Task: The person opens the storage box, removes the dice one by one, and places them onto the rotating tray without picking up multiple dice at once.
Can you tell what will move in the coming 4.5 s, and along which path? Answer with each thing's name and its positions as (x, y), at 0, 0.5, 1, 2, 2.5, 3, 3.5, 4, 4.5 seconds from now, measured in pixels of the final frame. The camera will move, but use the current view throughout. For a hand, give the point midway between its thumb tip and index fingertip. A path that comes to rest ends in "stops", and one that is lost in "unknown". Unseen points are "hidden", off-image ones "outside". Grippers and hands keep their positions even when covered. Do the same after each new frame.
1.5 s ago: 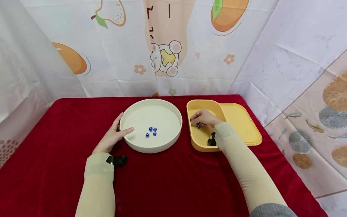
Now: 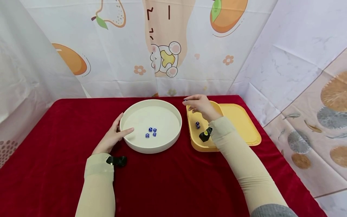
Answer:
blue die with white pips: (185, 100) (175, 102) (165, 110) (155, 116) (155, 117) (156, 120) (156, 122) stops
right hand: (182, 102) (173, 104) (162, 112) (151, 117) (152, 117) (153, 122) stops

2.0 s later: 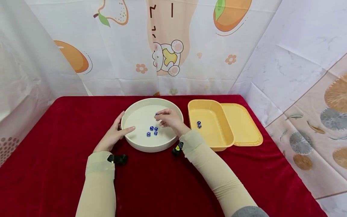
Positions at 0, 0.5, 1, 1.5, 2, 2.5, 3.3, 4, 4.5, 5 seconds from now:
blue die with white pips: (157, 115) (157, 116) (157, 119) (157, 121) stops
right hand: (153, 116) (154, 116) (154, 121) (153, 124) (153, 124) (153, 123) (154, 118) (164, 113) (177, 106) (190, 104)

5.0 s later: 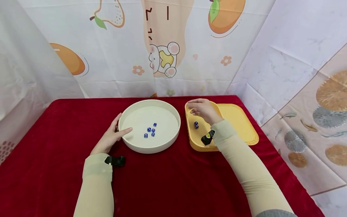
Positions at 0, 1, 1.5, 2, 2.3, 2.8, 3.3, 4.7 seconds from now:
blue die with white pips: (196, 124) (196, 124) (196, 124) (194, 124) (194, 123) (194, 123) (193, 123) (192, 113)
right hand: (187, 104) (193, 116) (193, 120) (193, 123) (193, 124) (192, 125) (193, 124) (188, 111)

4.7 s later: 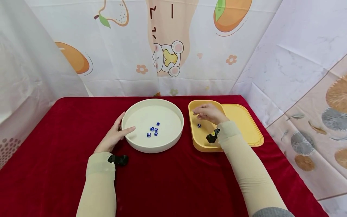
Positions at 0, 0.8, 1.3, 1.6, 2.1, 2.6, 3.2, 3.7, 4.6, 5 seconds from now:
blue die with white pips: (195, 113) (183, 100) (172, 97) (165, 98) (162, 102) (158, 106) (152, 107) (153, 113) (150, 119) (150, 119)
right hand: (192, 111) (180, 99) (168, 96) (162, 98) (159, 102) (154, 104) (147, 104) (149, 110) (149, 116) (146, 105)

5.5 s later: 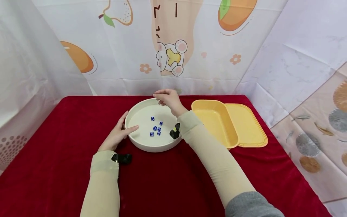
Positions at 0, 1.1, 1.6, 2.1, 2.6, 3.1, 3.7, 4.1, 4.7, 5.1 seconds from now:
blue die with white pips: (202, 125) (202, 125) (202, 125) (202, 125) (202, 125) (201, 125) (199, 124) (198, 117) (193, 107) (181, 107)
right hand: (152, 94) (190, 98) (198, 110) (201, 119) (200, 124) (199, 128) (198, 126) (196, 119) (190, 109) (178, 109)

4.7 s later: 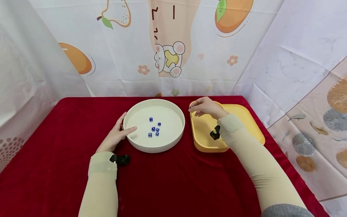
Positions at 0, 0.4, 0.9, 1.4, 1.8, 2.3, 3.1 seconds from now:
blue die with white pips: (191, 107) (179, 107) (162, 111) (156, 118) (155, 120) (156, 120) (156, 124)
right hand: (188, 110) (176, 110) (159, 113) (153, 120) stops

